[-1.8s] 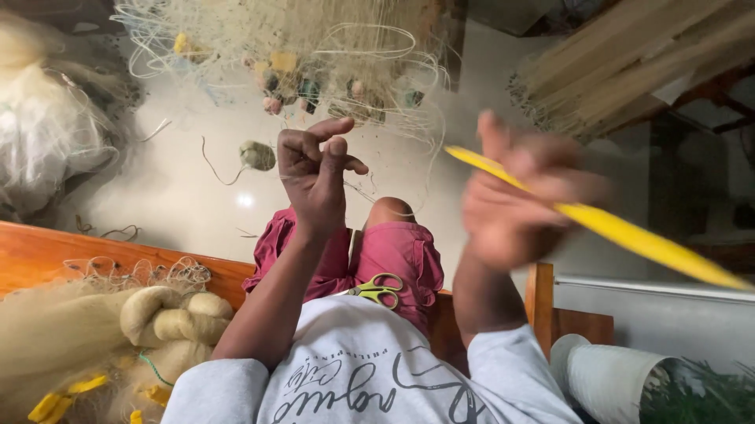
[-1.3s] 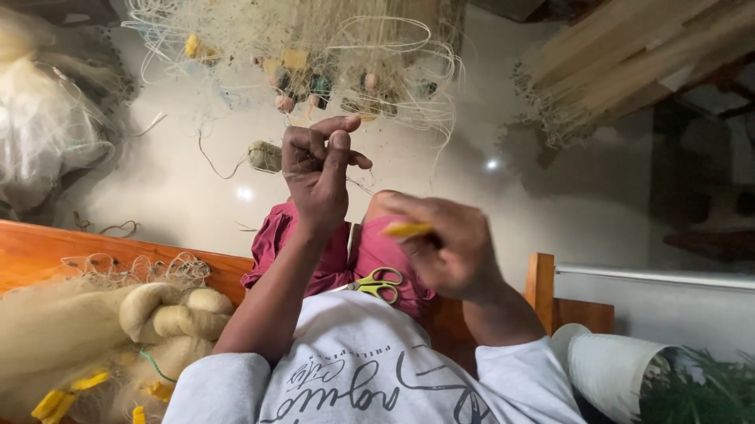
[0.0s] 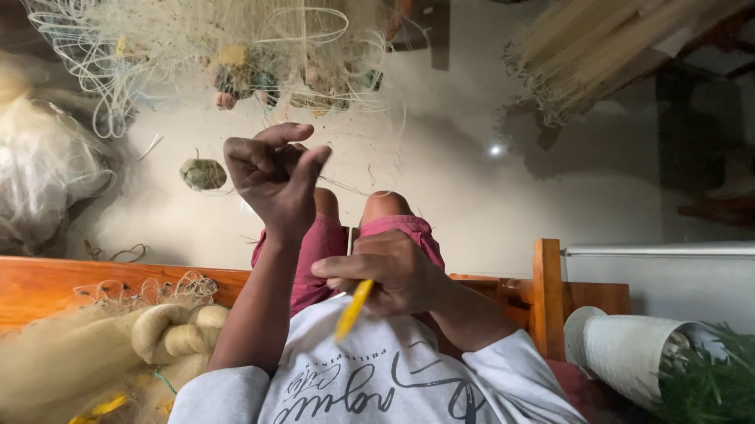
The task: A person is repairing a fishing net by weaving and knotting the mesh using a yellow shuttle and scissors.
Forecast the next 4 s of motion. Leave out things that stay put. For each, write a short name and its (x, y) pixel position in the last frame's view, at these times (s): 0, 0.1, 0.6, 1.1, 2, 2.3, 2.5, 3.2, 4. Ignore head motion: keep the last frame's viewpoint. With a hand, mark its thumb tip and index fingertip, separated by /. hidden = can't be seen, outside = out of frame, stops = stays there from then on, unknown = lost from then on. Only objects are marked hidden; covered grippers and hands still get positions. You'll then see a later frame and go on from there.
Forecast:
yellow netting shuttle: (363, 292) (347, 300) (375, 105) (334, 108) (397, 241) (417, 268) (370, 291) (367, 93) (381, 98)
pale fishing net with floats: (242, 49) (238, 46) (243, 31) (255, 31) (252, 28) (246, 20) (234, 19) (241, 18) (262, 13)
left hand: (323, 147)/(268, 170) (322, 150)/(271, 171) (281, 114)/(265, 151) (316, 113)/(297, 143) (326, 119)/(283, 135) (324, 132)/(273, 145) (352, 146)/(288, 154) (277, 106)/(259, 145) (293, 104)/(276, 143)
right hand: (330, 287)/(310, 268) (330, 302)/(307, 267) (378, 106)/(376, 85) (347, 129)/(350, 59) (374, 251)/(367, 232) (373, 269)/(365, 256) (363, 307)/(334, 264) (360, 91)/(363, 80) (373, 93)/(374, 94)

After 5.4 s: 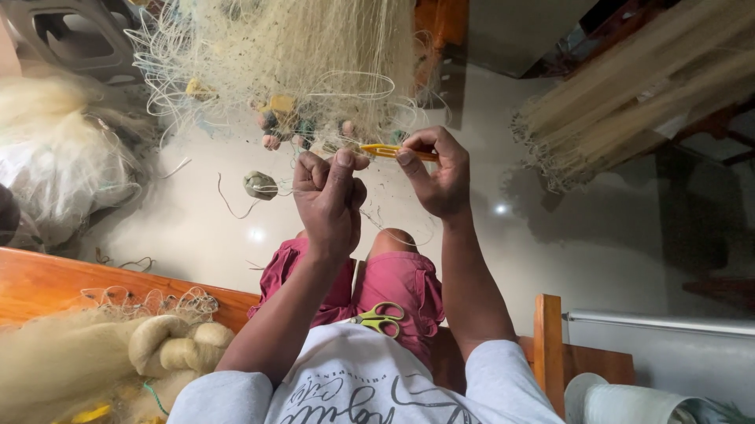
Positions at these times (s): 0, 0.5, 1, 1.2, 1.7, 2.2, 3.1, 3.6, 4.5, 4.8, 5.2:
yellow netting shuttle: (408, 153) (428, 184) (451, 223) (432, 245) (454, 270) (580, 263) (315, 181) (288, 181) (290, 185) (295, 181) (299, 177)
green-handled scissors: (372, 318) (372, 318) (372, 318) (372, 318) (372, 318) (372, 318) (372, 318) (374, 316) (483, 181) (441, 154) (436, 145)
pale fishing net with floats: (289, 73) (315, 68) (345, 73) (345, 78) (328, 80) (326, 76) (337, 63) (333, 72) (296, 79) (290, 73) (300, 66)
left hand: (344, 153)/(324, 182) (392, 148)/(364, 176) (374, 146)/(353, 170) (387, 151)/(359, 174) (396, 161)/(363, 184) (399, 206)/(355, 193) (356, 155)/(353, 161) (315, 153)/(324, 164) (336, 172)/(316, 173) (346, 165)/(324, 168) (352, 158)/(330, 165)
right hand: (398, 150)/(404, 144) (411, 187)/(415, 168) (432, 227)/(435, 206) (415, 249)/(403, 240) (423, 257)/(411, 248) (573, 265)/(558, 238) (408, 240)/(416, 223) (389, 325)/(383, 311) (488, 185)/(498, 162) (465, 162)/(454, 132) (458, 154)/(444, 122)

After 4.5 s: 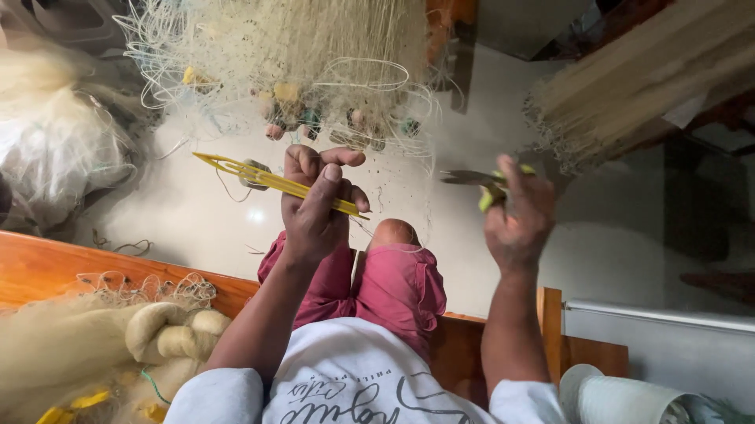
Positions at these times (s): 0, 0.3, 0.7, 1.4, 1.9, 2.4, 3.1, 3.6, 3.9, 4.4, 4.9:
yellow netting shuttle: (283, 184) (288, 181) (293, 176) (238, 150) (379, 235) (535, 227) (567, 141) (522, 198) (432, 218) (454, 154) (532, 194)
green-handled scissors: (491, 181) (447, 153) (442, 144) (403, 290) (376, 323) stops
pale fishing net with floats: (289, 68) (282, 61) (293, 53) (339, 37) (347, 54) (337, 66) (315, 41) (331, 38) (331, 57) (326, 77) (313, 68)
left hand: (333, 170)/(311, 171) (343, 165)/(320, 167) (350, 157)/(327, 162) (297, 130)/(276, 137) (422, 185)/(417, 190) (299, 161)/(326, 159) (57, 128)/(93, 98) (197, 164)/(211, 173) (364, 236)/(382, 200) (282, 243)/(318, 195) (289, 195)/(321, 174)
right hand: (495, 184)/(507, 160) (471, 159)/(461, 129) (464, 152)/(451, 118) (409, 289)/(399, 284) (374, 268)/(424, 206) (541, 231)/(521, 216) (578, 103)/(559, 94) (504, 170)/(503, 166) (405, 199)/(405, 188) (471, 127)/(457, 105) (545, 170)/(538, 161)

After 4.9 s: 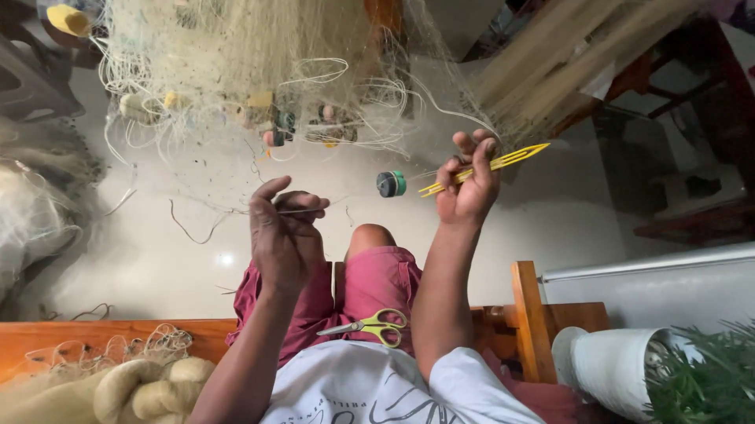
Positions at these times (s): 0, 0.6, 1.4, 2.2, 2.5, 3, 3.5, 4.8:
yellow netting shuttle: (484, 168) (436, 206) (378, 110) (512, 187) (421, 237) (375, 180) (432, 77) (354, 240)
pale fishing net with floats: (254, 80) (265, 72) (246, 74) (243, 95) (261, 91) (238, 102) (219, 87) (273, 87)
left hand: (252, 207)/(280, 181) (238, 221)/(254, 205) (193, 264)/(226, 204) (169, 221)/(182, 206) (313, 294)/(343, 252) (231, 281)/(280, 221) (20, 258)/(82, 210) (265, 206)/(311, 173)
right hand: (490, 144)/(482, 137) (430, 179)/(415, 177) (405, 79)/(373, 38) (510, 161)/(492, 152) (402, 218)/(380, 212) (395, 166)/(328, 127) (413, 40)/(416, 43) (323, 227)/(314, 212)

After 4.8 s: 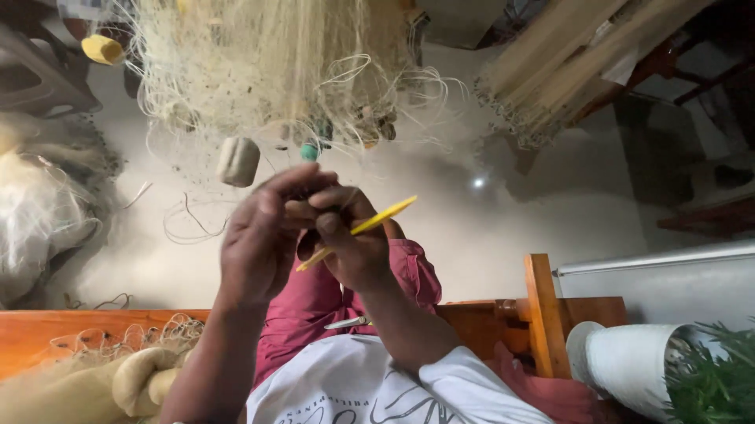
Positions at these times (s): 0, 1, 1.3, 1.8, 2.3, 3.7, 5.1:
yellow netting shuttle: (357, 231) (500, 167) (477, 183) (452, 225) (355, 186) (453, 229) (477, 163)
pale fishing net with floats: (271, 73) (243, 73) (232, 78) (242, 85) (280, 88) (231, 90) (244, 76)
left hand: (264, 196)/(313, 162) (139, 185)/(162, 182) (130, 186)/(141, 185) (251, 242)/(248, 229) (221, 251)/(247, 188) (326, 318)/(337, 249) (103, 162)/(122, 163)
right hand: (326, 217)/(317, 202) (496, 137)/(486, 130) (471, 157)/(459, 149) (454, 203)/(434, 190) (367, 146)/(304, 135) (439, 205)/(418, 191) (470, 134)/(460, 125)

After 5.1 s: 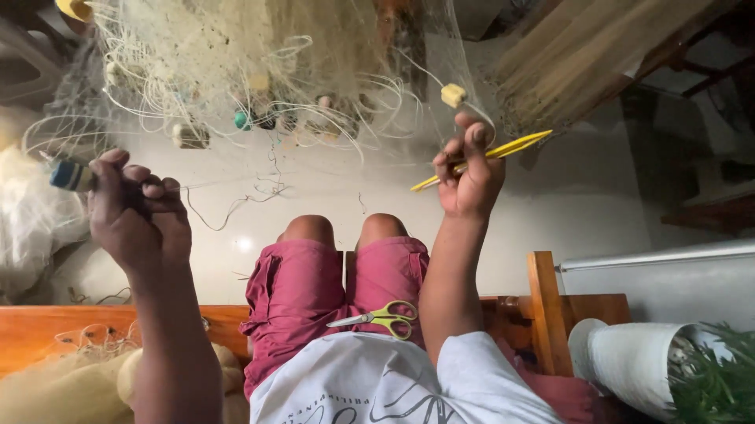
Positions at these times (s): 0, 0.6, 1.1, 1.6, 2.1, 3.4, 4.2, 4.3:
yellow netting shuttle: (481, 159) (364, 267) (358, 119) (476, 73) (554, 142) (370, 92) (528, 177) (534, 186)
pale fishing net with floats: (242, 71) (273, 83) (223, 68) (220, 55) (221, 57) (228, 47) (232, 74) (232, 76)
left hand: (98, 160)/(119, 161) (315, 280)/(359, 232) (6, 329)/(39, 237) (6, 217)/outside outside (6, 256)/(78, 175) (98, 181)/(125, 184) (108, 182)/(129, 188)
right hand: (475, 129)/(464, 120) (328, 257)/(308, 233) (385, 85)/(302, 43) (488, 25)/(477, 3) (573, 99)/(560, 79) (399, 38)/outside (539, 147)/(521, 138) (545, 156)/(531, 142)

